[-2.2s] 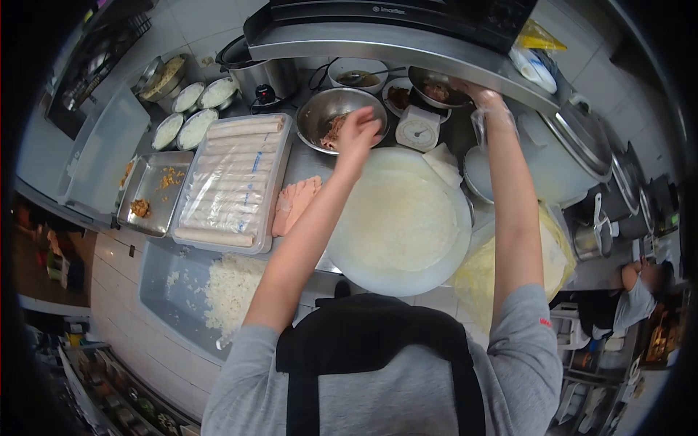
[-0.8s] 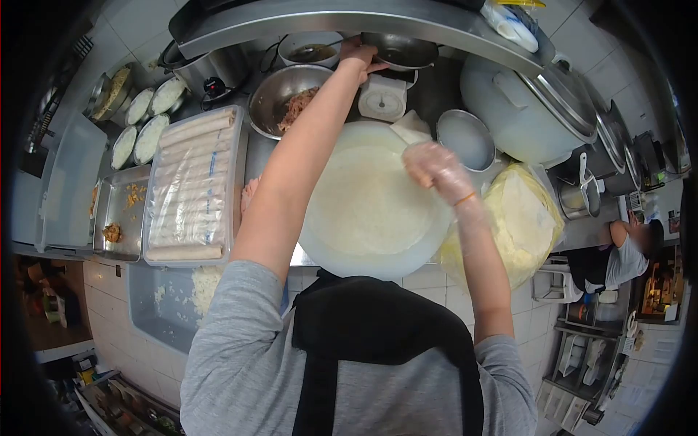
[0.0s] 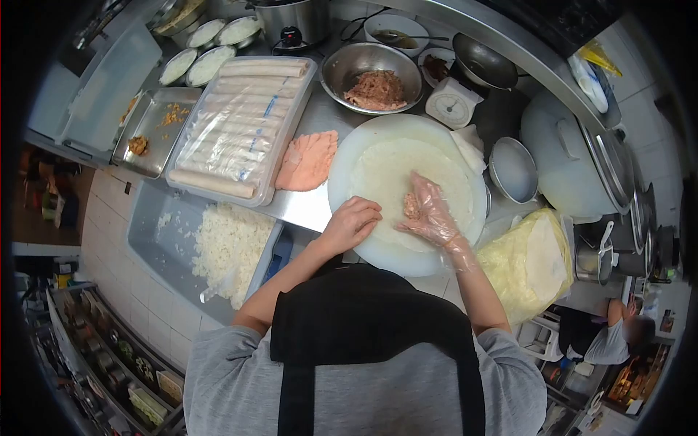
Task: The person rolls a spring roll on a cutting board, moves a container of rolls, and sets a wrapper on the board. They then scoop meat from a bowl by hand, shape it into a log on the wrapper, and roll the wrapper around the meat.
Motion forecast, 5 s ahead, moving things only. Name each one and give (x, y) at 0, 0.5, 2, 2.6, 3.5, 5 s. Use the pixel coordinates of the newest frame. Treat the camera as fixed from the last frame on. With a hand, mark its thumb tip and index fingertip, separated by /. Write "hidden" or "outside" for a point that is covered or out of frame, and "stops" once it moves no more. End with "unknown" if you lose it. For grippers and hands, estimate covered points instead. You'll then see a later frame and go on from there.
portion of ground meat filling: (411, 205) (408, 200) (391, 194) (383, 187) (369, 182) (378, 186)
left hand: (373, 224)/(377, 218) (372, 224)/(376, 219) (364, 226)/(368, 210) (363, 226)/(367, 210) (357, 223)/(354, 202) (369, 212)/(357, 152)
right hand: (403, 208)/(411, 189) (405, 203)/(413, 180) (399, 206)/(404, 183) (382, 197)/(387, 186) (375, 198)/(368, 177) (384, 198)/(389, 184)

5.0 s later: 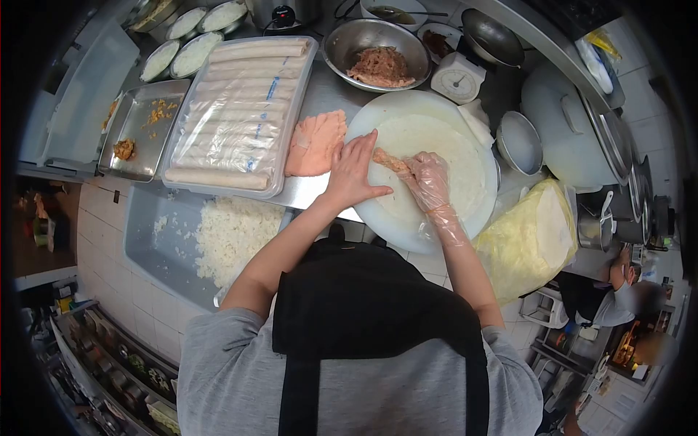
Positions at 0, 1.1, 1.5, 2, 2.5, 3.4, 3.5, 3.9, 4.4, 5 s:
portion of ground meat filling: (394, 165) (402, 166) (403, 166) (407, 169) (407, 169) (409, 170) (410, 172) (413, 174) (415, 173) (419, 175)
right hand: (402, 177)/(405, 162) (412, 184)/(417, 166) (419, 185)/(427, 164) (425, 195)/(433, 175) (428, 184)/(433, 167) (433, 192)/(437, 174) (435, 195)/(440, 176) (436, 204)/(446, 181) (442, 194)/(447, 179) (442, 195)/(450, 180)

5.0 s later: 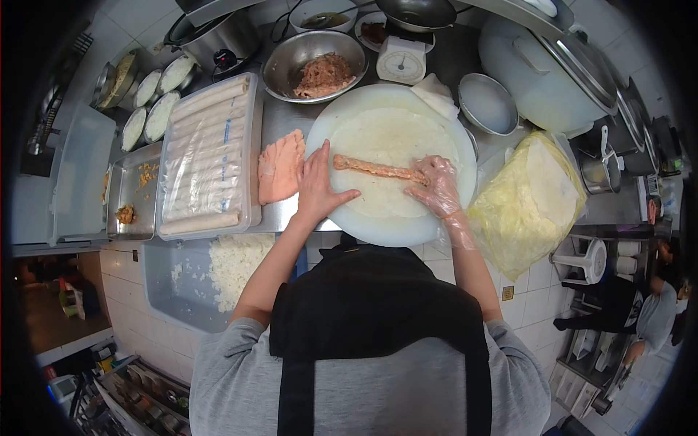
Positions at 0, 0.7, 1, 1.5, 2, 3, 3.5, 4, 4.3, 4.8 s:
portion of ground meat filling: (382, 170) (386, 171) (385, 170) (391, 171) (384, 171) (388, 173) (379, 169) (396, 171) (391, 170) hidden
round spring roll wrapper: (392, 162) (392, 162) (392, 162) (392, 162) (392, 162) (392, 162) (392, 162) (392, 162) (391, 162) (400, 146)
left hand: (357, 196)/(325, 142) (356, 195)/(325, 142) (356, 195)/(326, 141) (356, 196)/(326, 141) (356, 195)/(325, 142) (354, 194)/(317, 142) (353, 195)/(318, 142) (355, 197)/(341, 157) (375, 212)/(376, 204) (389, 135)/(390, 124)
right hand: (411, 183)/(415, 165) (428, 195)/(430, 169) (420, 188)/(424, 169) (436, 196)/(438, 168) (416, 197)/(418, 168) (331, 164)/(337, 156) (413, 181)/(420, 170) (439, 192)/(442, 169) (442, 193)/(448, 165) (437, 162)/(442, 147)

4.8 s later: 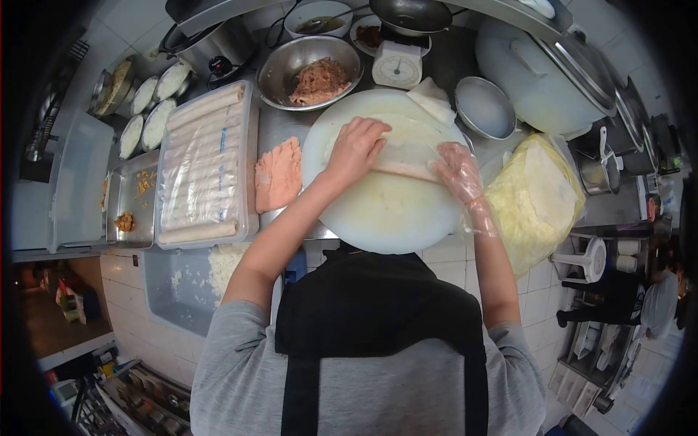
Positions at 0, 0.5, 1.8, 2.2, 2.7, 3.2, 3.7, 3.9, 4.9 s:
round spring roll wrapper: (397, 153) (390, 153) (383, 155) (385, 156) (391, 158) (385, 154) (387, 156) (386, 156) (391, 162)
left hand: (385, 143)/(386, 132) (379, 180)/(382, 157) (357, 177)/(356, 160) (352, 180)/(347, 165) (384, 182)/(379, 166) (421, 187)/(415, 169) (439, 190)/(435, 174) (441, 192)/(439, 176) (387, 184)/(382, 168)
right hand: (434, 168)/(439, 153) (394, 173)/(398, 165) (379, 142)/(388, 135) (375, 132)/(385, 129) (387, 129)/(396, 127) (402, 131)/(409, 131) (402, 132)/(405, 126) (402, 132)/(405, 126) (428, 188)/(436, 175)

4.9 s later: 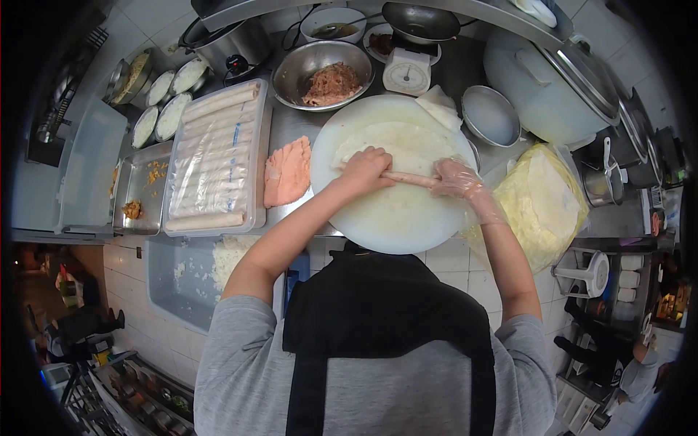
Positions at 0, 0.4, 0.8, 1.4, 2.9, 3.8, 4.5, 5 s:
left hand: (393, 185)/(389, 169) (373, 183)/(369, 168) (349, 175)/(350, 164) (386, 194)/(399, 170) (388, 190)/(398, 172) (413, 215)/(410, 177) stops
right hand: (432, 191)/(441, 179) (425, 188)/(432, 178) (447, 186)/(452, 180) (427, 185)/(426, 174) (417, 183)/(418, 178) (465, 133)/(478, 132) (426, 166)/(433, 153) (486, 125)/(497, 122)

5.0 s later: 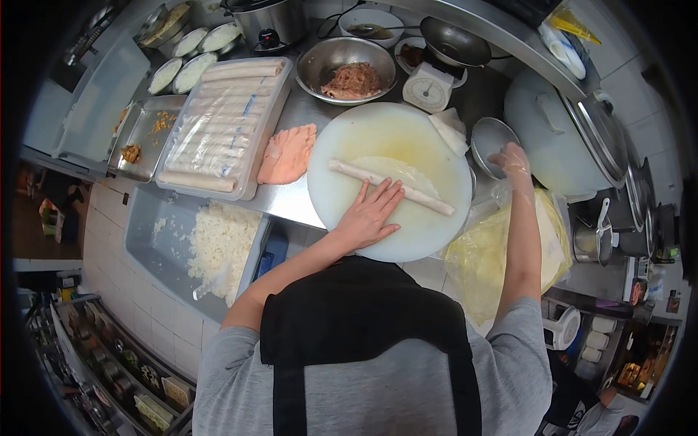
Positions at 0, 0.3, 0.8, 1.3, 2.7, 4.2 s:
round spring roll wrapper: (393, 183) (382, 178) (372, 175) (372, 175) hidden (385, 181)
right hand: (491, 157)/(503, 157) (395, 169)/(406, 158) (378, 166)/(381, 148) (365, 166)/(375, 150) (430, 189)/(444, 182) (400, 168)/(413, 155)

